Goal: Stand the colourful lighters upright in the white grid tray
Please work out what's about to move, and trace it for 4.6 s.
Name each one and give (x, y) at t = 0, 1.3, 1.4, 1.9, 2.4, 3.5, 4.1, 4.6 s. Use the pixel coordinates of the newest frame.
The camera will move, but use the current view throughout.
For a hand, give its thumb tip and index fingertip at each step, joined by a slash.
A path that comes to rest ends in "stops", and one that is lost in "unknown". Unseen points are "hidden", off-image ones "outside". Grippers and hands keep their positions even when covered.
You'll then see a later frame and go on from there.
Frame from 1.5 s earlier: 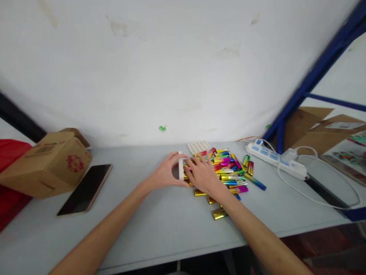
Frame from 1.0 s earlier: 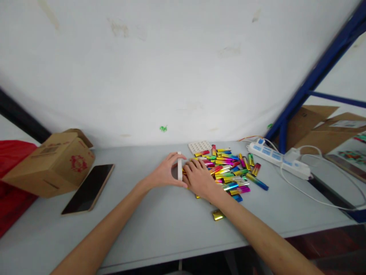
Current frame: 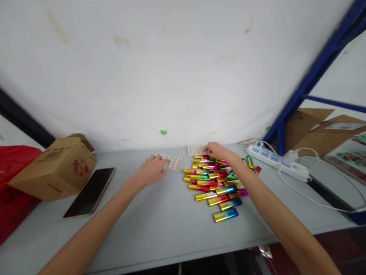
white grid tray: (172, 161) (171, 170) (168, 173) (174, 178) (177, 179) (178, 182) stops
white grid tray: (197, 150) (177, 150) stops
red and gold lighter: (201, 157) (201, 157) (201, 157) (198, 159) (195, 152) (190, 165) (186, 169) (187, 169)
left hand: (164, 169)/(168, 162) (171, 182)/(170, 164) (167, 185)/(165, 170) (170, 191)/(169, 174) (173, 191)/(171, 174) (168, 195)/(166, 176) stops
right hand: (209, 152)/(203, 152) (181, 178)/(180, 176) (179, 175)/(179, 173) (202, 160)/(201, 159) (193, 150)/(196, 151) (182, 164)/(190, 173) (175, 167)/(187, 177) (179, 167)/(186, 175)

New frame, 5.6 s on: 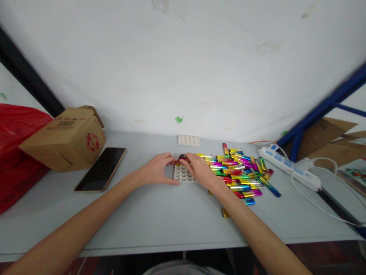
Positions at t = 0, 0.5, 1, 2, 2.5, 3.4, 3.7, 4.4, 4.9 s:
blue and gold lighter: (226, 212) (226, 212) (237, 205) (210, 173) (200, 161) (197, 159) (188, 161) (179, 161) (179, 162)
right hand: (179, 162)/(180, 163) (220, 177)/(218, 181) (240, 210)/(232, 201) unknown

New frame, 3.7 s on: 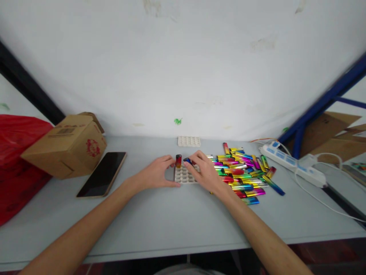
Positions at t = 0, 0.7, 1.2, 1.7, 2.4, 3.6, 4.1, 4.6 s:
blue and gold lighter: (188, 162) (177, 163) stops
silver and gold lighter: (209, 157) (209, 157) (203, 156) (206, 145) (200, 159) (198, 161) (188, 168) (181, 170)
right hand: (185, 161)/(187, 167) (176, 164)/(181, 164) (206, 156)/(204, 156) (205, 147)/(206, 149) (189, 155)/(202, 169) (188, 160)/(195, 169) (183, 165)/(189, 173) (176, 170)/(181, 170)

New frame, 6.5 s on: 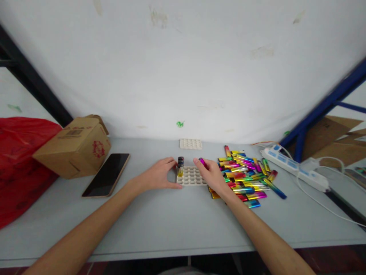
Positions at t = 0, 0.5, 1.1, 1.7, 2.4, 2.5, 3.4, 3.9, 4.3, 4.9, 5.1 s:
magenta and gold lighter: (203, 163) (204, 165) (205, 166) (187, 174) (180, 173) stops
right hand: (192, 158)/(203, 171) (195, 162)/(204, 173) (194, 162)/(201, 172) (184, 170)/(191, 179) (188, 169)/(192, 172) (201, 163)/(200, 166) (203, 157)/(203, 157) (202, 156)/(201, 153) (209, 150)/(209, 157) (202, 153)/(202, 161) (199, 153)/(203, 166)

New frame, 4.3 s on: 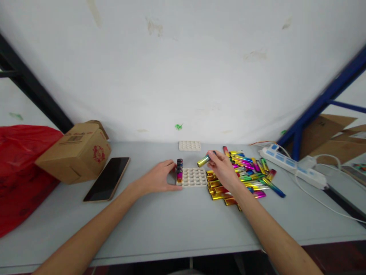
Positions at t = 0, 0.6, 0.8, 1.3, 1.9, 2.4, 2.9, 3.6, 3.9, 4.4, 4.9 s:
white grid tray: (192, 177) (192, 177) (192, 177) (191, 178) (191, 177) (190, 180) (185, 181) (191, 176) stops
blue and gold lighter: (204, 160) (207, 164) (207, 159) (205, 166) (205, 165) (186, 177) (179, 178) stops
magenta and gold lighter: hidden hidden hidden hidden hidden hidden hidden (213, 169) (208, 156) (201, 164) (202, 160)
right hand: (207, 151)/(207, 158) (201, 154)/(201, 162) (197, 155)/(202, 167) (195, 162)/(203, 173) (196, 160)/(200, 169) (183, 170)/(192, 181) (175, 182)/(181, 180) (210, 172)/(207, 173) (205, 160)/(201, 157) (192, 163)/(202, 169) (194, 158)/(198, 170)

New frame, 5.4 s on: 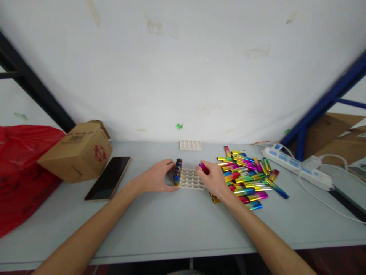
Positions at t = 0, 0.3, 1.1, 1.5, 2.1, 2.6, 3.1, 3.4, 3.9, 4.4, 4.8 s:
magenta and gold lighter: (204, 168) (203, 168) (195, 164) (189, 165) (187, 164) stops
red and gold lighter: hidden hidden hidden hidden hidden hidden hidden hidden (221, 164) (221, 162) (210, 164)
right hand: (195, 167)/(203, 175) (192, 163)/(203, 175) (192, 164)/(194, 171) (187, 166)/(191, 171) (185, 165)/(188, 169) (185, 165)/(187, 167) (187, 168)/(187, 165) (214, 160)/(209, 158) (220, 161)/(216, 158) (216, 166)/(213, 161) (208, 163)/(210, 152)

